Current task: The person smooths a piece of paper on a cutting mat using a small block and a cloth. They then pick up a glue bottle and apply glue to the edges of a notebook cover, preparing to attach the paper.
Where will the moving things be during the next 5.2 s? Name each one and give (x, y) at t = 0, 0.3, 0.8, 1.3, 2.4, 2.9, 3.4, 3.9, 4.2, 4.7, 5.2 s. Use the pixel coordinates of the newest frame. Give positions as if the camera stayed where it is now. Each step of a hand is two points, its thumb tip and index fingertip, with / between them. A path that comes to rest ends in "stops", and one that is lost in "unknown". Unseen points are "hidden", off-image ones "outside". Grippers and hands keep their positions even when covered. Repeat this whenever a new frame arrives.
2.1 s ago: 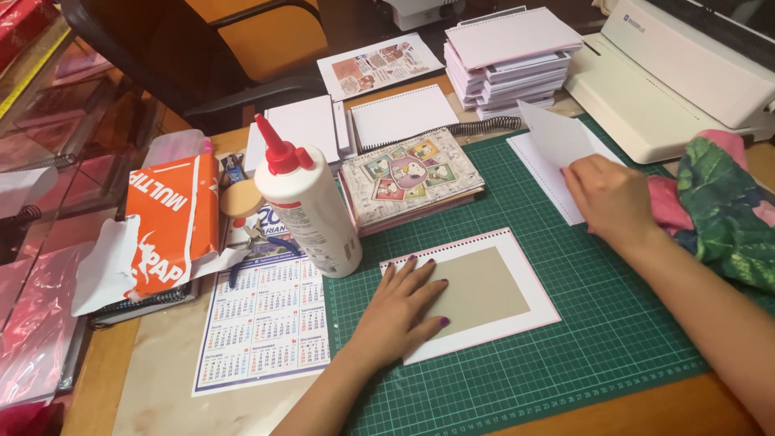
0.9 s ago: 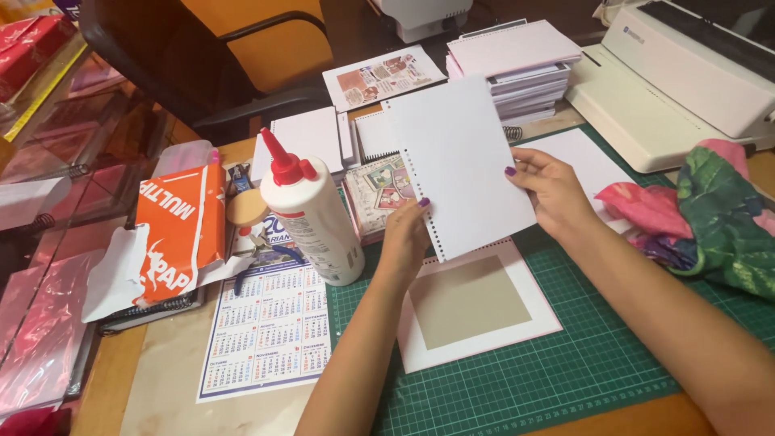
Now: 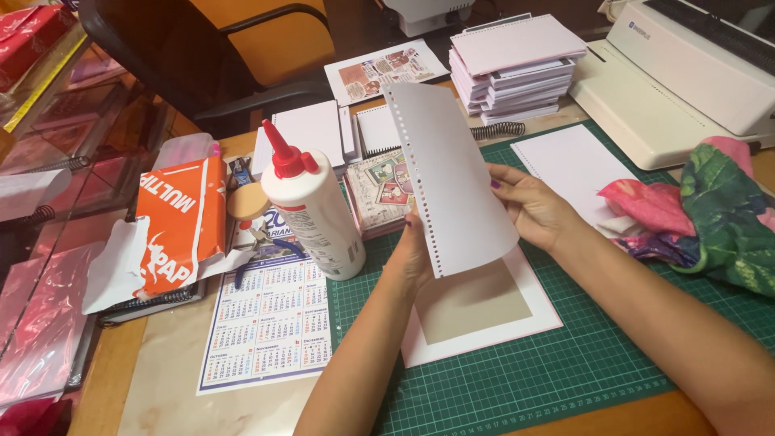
white hole-punched paper sheet: (451, 182) (446, 170) (461, 171) (459, 169) (475, 181) (484, 262) (482, 287) (468, 299) stops
white hole-punched paper sheet: hidden hidden hidden (541, 156) (580, 175) (572, 173) stops
pink and green floral cloth: (702, 217) (702, 217) (702, 217) (702, 217) (705, 199) (690, 207) stops
left hand: (424, 213)/(446, 171) (435, 189)/(424, 161) (422, 189)/(428, 183) (413, 183)/(428, 184) (417, 191)/(427, 190) (451, 226)/(452, 234) (433, 287)/(437, 257) (402, 339)/(404, 299) stops
right hand: (492, 185)/(483, 168) (493, 183)/(485, 165) (518, 152)/(512, 146) (564, 146)/(563, 145) (603, 164)/(617, 167) (553, 132)/(539, 170) (530, 259)/(526, 227) (519, 271)/(512, 238) (520, 285)/(502, 256) (523, 292)/(501, 257) (525, 292)/(504, 258)

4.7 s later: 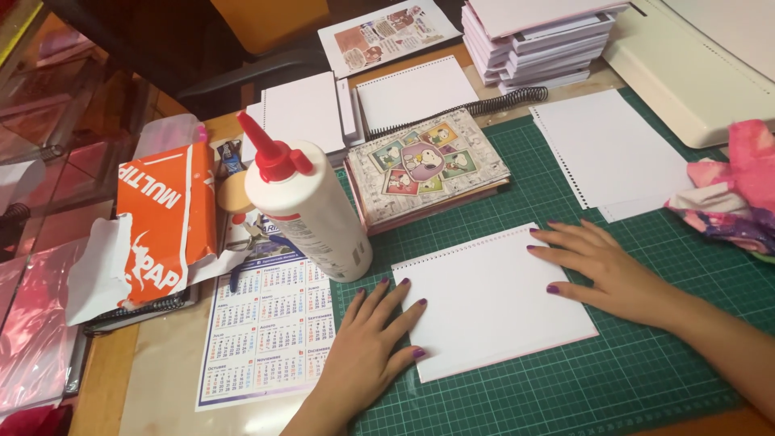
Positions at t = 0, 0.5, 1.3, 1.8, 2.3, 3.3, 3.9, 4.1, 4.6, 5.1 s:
right hand: (553, 289)/(529, 251) (556, 289)/(532, 252) (566, 301)/(535, 255) (567, 303)/(537, 258) (569, 303)/(537, 259) (564, 303)/(539, 259) (575, 319)/(539, 257) stops

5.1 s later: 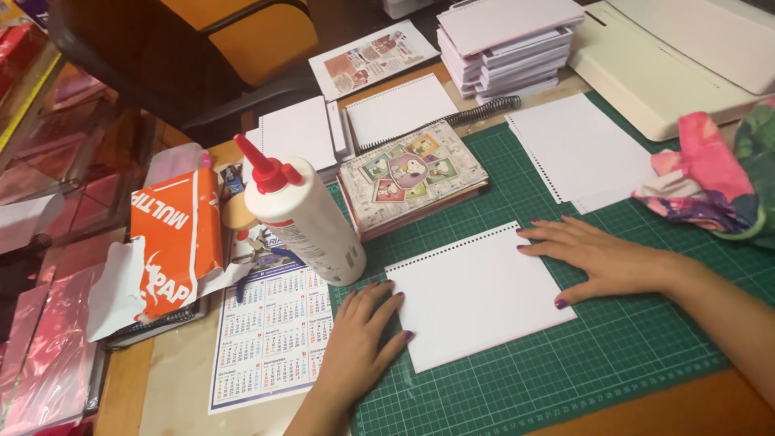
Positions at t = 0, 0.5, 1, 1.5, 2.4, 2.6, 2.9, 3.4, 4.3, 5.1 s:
white glue bottle with red nozzle: (306, 222) (306, 222) (306, 222) (306, 222) (306, 222) (306, 222) (306, 222) (306, 222) (306, 222) (330, 257)
white hole-punched paper sheet: (478, 296) (478, 296) (478, 296) (478, 296) (478, 296) (478, 296) (479, 296) (477, 288) (427, 198) (351, 216)
left hand: (410, 333)/(401, 297) (396, 315)/(396, 302) (412, 329)/(411, 302) (411, 329)/(411, 302) (412, 331)/(411, 300) (424, 350)/(411, 298) (428, 345)/(416, 296) (429, 340)/(415, 291) (317, 291)/(281, 269) (339, 256)/(322, 232)
right hand: (559, 307)/(521, 252) (558, 307)/(521, 252) (559, 307)/(520, 253) (547, 292)/(517, 252) (513, 266)/(488, 226) (508, 265)/(483, 228) (511, 262)/(490, 223) (523, 228)/(503, 197) (450, 148)/(450, 119) (410, 215)/(390, 230)

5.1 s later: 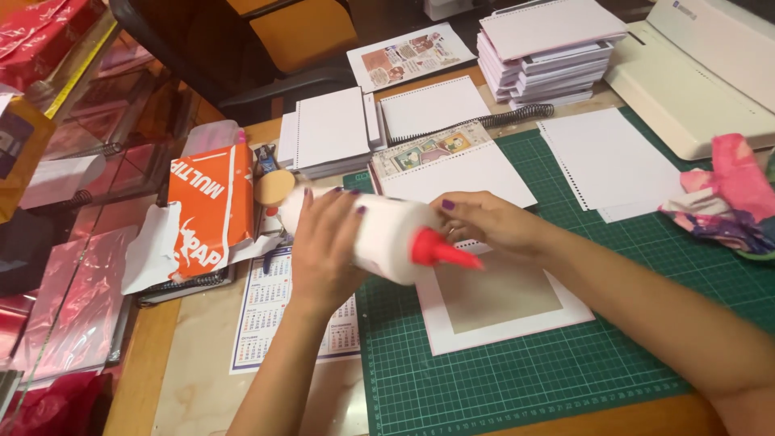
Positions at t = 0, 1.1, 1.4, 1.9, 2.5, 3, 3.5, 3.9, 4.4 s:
white glue bottle with red nozzle: (369, 233) (544, 105) (503, 124) (454, 148) (466, 150) (454, 160) (449, 169) (451, 168) (469, 164)
left hand: (376, 235)/(368, 208) (511, 333)/(522, 286) (512, 348)/(526, 298) (468, 244)/(420, 173) (479, 287)/(455, 319) (513, 350)/(524, 300) stops
right hand: (446, 204)/(423, 217) (534, 121)/(529, 83) (492, 150)/(488, 108) (448, 194)/(432, 128) (447, 175)/(458, 126) (435, 187)/(447, 139) (432, 193)/(438, 145) (434, 191)/(442, 142) (453, 186)/(465, 140)

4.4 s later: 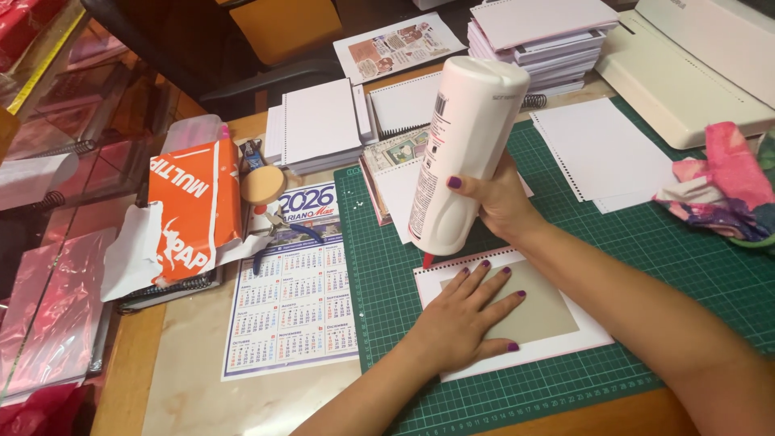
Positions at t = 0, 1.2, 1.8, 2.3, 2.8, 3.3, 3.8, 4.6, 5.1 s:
white glue bottle with red nozzle: (465, 157) (516, 148) (546, 143) (572, 139) (597, 136) (622, 133) (651, 127) (566, 125) (482, 162)
left hand: (513, 349)/(521, 295) (515, 349)/(521, 295) (515, 349)/(522, 294) (516, 350)/(522, 295) (516, 349)/(522, 295) (516, 350)/(522, 295) (516, 350)/(522, 295) (516, 348)/(532, 309) (515, 347)/(532, 309)
right hand: (450, 180)/(460, 133) (500, 169)/(510, 124) (527, 164)/(538, 120) (551, 159)/(562, 116) (575, 156)/(588, 112) (599, 153)/(615, 109) (626, 147)/(648, 104) (566, 133)/(560, 106) (468, 171)/(478, 137)

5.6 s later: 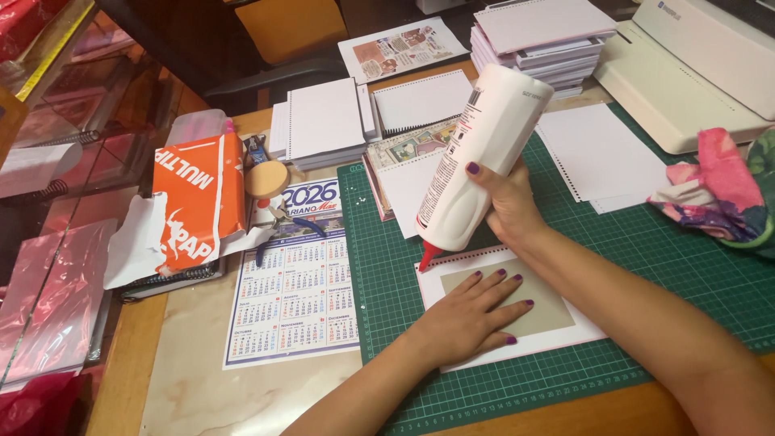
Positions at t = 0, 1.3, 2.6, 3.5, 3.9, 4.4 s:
white glue bottle with red nozzle: (482, 161) (524, 156) (644, 145) (686, 148) (684, 162) (697, 178)
right hand: (470, 167)/(482, 134) (513, 161)/(528, 130) (629, 150)/(643, 123) (680, 148)/(690, 129) (678, 163)/(683, 142) (686, 180)/(696, 148)

